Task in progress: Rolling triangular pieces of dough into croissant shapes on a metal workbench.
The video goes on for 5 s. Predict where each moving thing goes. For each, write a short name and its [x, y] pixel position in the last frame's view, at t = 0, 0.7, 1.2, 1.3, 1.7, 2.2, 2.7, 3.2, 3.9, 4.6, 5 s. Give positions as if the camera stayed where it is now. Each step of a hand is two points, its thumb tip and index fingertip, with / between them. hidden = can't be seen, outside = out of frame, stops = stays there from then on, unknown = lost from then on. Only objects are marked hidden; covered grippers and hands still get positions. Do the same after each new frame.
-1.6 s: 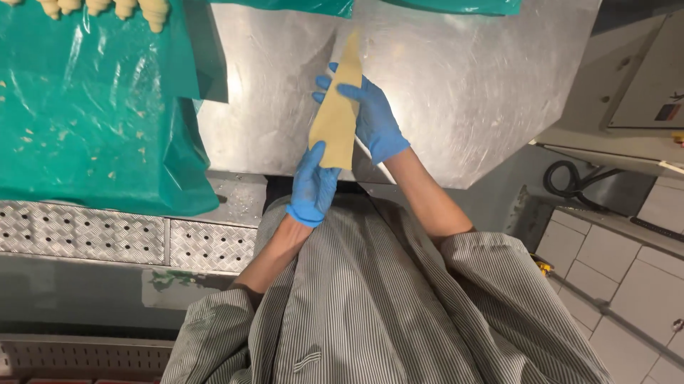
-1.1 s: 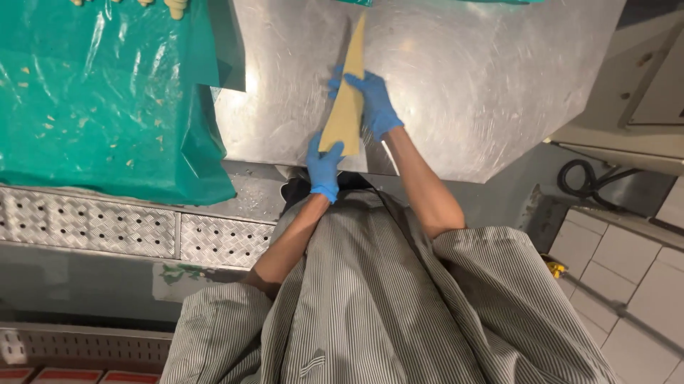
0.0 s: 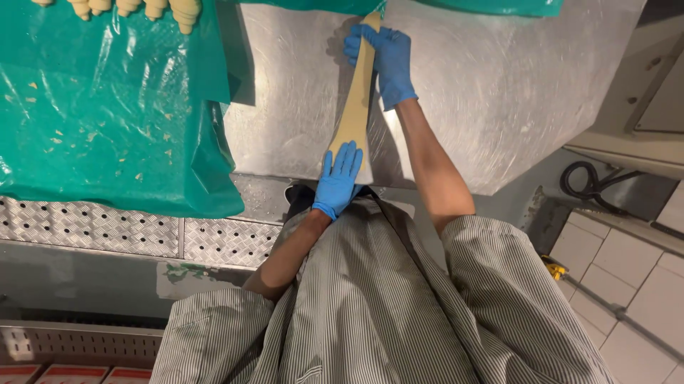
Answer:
pale dough triangle / croissant: [357, 105] [362, 68] [357, 95] [360, 102] [349, 111] [346, 107] [345, 103] [343, 102] [344, 110] stops
left hand: [361, 185]/[357, 148] [358, 183]/[360, 145] [355, 185]/[357, 150] [350, 194]/[345, 153] [334, 201]/[335, 165] [335, 187]/[338, 146] [338, 185]/[334, 143] [337, 180]/[337, 138] [331, 146]/[337, 133] [331, 144]/[338, 129] [332, 141]/[338, 121]
right hand: [366, 27]/[357, 30] outside unknown

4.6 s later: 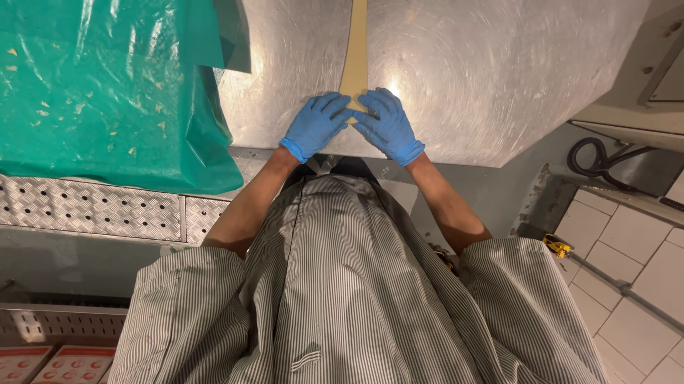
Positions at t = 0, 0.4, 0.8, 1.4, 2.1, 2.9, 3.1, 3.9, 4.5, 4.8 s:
pale dough triangle / croissant: [355, 91] [354, 90] [358, 87] [360, 83] [348, 81] [362, 126] [360, 124] [362, 122] [364, 128] [367, 127]
left hand: [341, 127]/[349, 111] [343, 124]/[349, 103] [346, 112]/[350, 95] [350, 106]/[354, 82] [341, 95]/[340, 68] [356, 142]/[361, 106] [357, 145]/[364, 112] [342, 134]/[357, 105] [350, 141]/[363, 109] [354, 142]/[366, 106]
right hand: [354, 126]/[355, 113] [355, 122]/[355, 104] [354, 117]/[356, 97] [356, 108]/[359, 84] [350, 106]/[353, 71] [381, 140]/[388, 123] [375, 141]/[386, 126] [383, 136]/[406, 132] [387, 136]/[407, 130] [391, 136]/[409, 129]

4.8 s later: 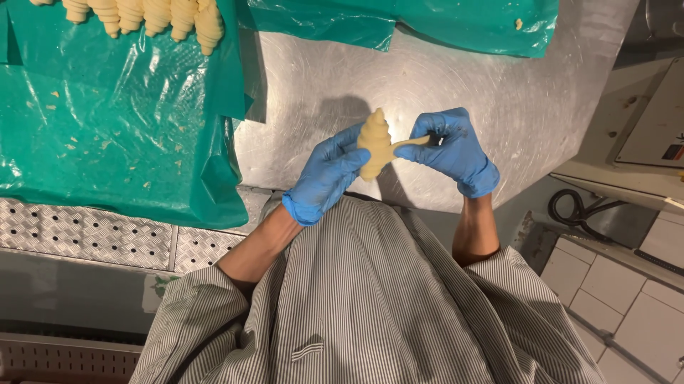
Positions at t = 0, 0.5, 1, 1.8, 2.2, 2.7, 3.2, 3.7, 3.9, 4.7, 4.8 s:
pale dough triangle / croissant: [375, 144] [373, 141] [366, 138] [373, 140] [368, 141] [374, 140] [339, 141] [316, 154] [303, 150] [255, 81] [252, 80]
left hand: [365, 154]/[374, 127] [369, 155]/[378, 130] [367, 150]/[366, 126] [371, 156]/[377, 131] [371, 155]/[378, 125] [371, 156]/[374, 131] [346, 153]/[346, 131] [303, 170]/[314, 142] [291, 166]/[300, 136] [261, 95]/[237, 64] [258, 94]/[237, 65]
right hand: [396, 152]/[411, 148] [392, 153]/[406, 148] [402, 150]/[418, 151] [394, 152]/[406, 147] [392, 151]/[404, 144] [390, 150]/[403, 147] [371, 144]/[380, 142] [332, 143]/[338, 144] [313, 137]/[320, 129] [392, 133]/[431, 116] [390, 124]/[402, 116]

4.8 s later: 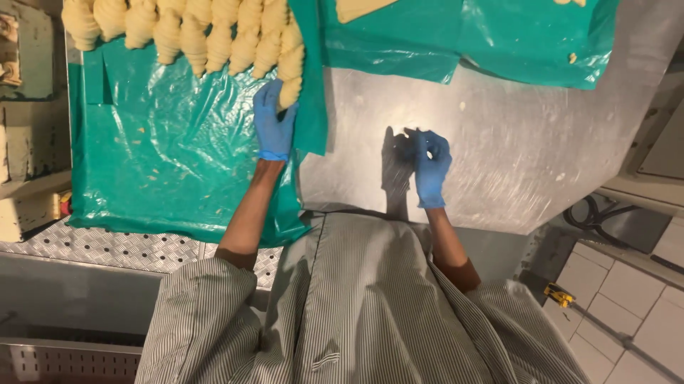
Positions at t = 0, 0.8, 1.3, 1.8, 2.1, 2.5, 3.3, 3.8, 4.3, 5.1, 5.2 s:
pale dough triangle / croissant: [290, 93] [261, 62] stops
pale dough triangle / croissant: hidden outside outside [398, 152] [371, 199] [381, 169] [370, 153] [370, 148] [370, 146] [380, 126] [380, 125]
left hand: [296, 106]/[278, 80] [344, 137]/[359, 114] [380, 118]/[381, 97] [410, 174]/[420, 161] [377, 189]/[392, 185] [353, 178]/[382, 172] [375, 226]/[368, 200] [374, 207]/[377, 172] [372, 203]/[374, 172] stops
right hand: [422, 138]/[434, 130] outside outside [419, 91]/[403, 97] [391, 162]/[377, 174] [399, 127]/[376, 126] [372, 118]/[361, 114] [369, 132]/[362, 127] [373, 112]/[365, 112] outside/[394, 3] outside/[394, 1]

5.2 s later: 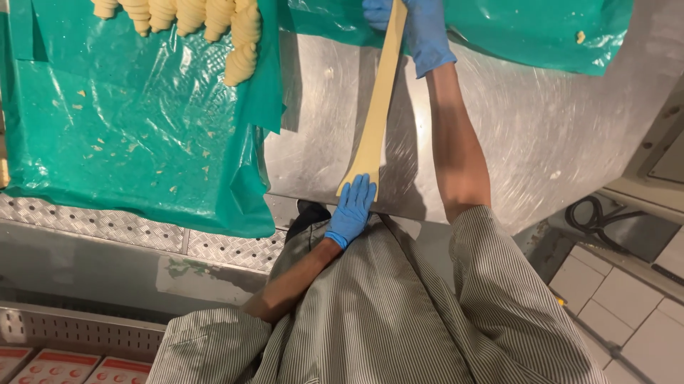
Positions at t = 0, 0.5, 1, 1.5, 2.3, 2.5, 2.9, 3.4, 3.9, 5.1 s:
pale dough triangle / croissant: [374, 128] [375, 121] [374, 120] [373, 139] [371, 139] [371, 137] [369, 138] [367, 135] [367, 130] [359, 148]
left hand: [363, 207]/[371, 182] [366, 202]/[374, 179] [375, 205]/[375, 168] [350, 211]/[357, 181] [349, 211]/[355, 175] [349, 209]/[360, 171] [350, 209]/[361, 172] [353, 206]/[361, 168] [358, 203]/[360, 161] [349, 168]/[355, 156]

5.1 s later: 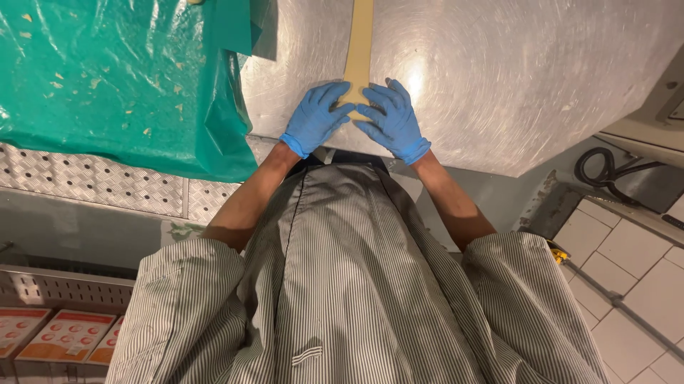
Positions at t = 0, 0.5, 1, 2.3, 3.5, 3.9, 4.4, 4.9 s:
pale dough triangle / croissant: [356, 94] [355, 85] [357, 77] [408, 115] [411, 145] [406, 149] [420, 156] [422, 149]
left hand: [345, 119]/[352, 104] [346, 112]/[350, 90] [349, 102]/[353, 77] [398, 133]/[410, 86] [391, 155]/[408, 123] [396, 169]/[410, 129] [400, 170]/[418, 131] [404, 165]/[420, 122]
right hand: [357, 124]/[360, 109] [355, 112]/[357, 95] [357, 104]/[361, 84] [412, 138]/[413, 116] [429, 169]/[453, 163] [423, 176]/[447, 166] [433, 178]/[459, 166] [442, 171]/[463, 165]

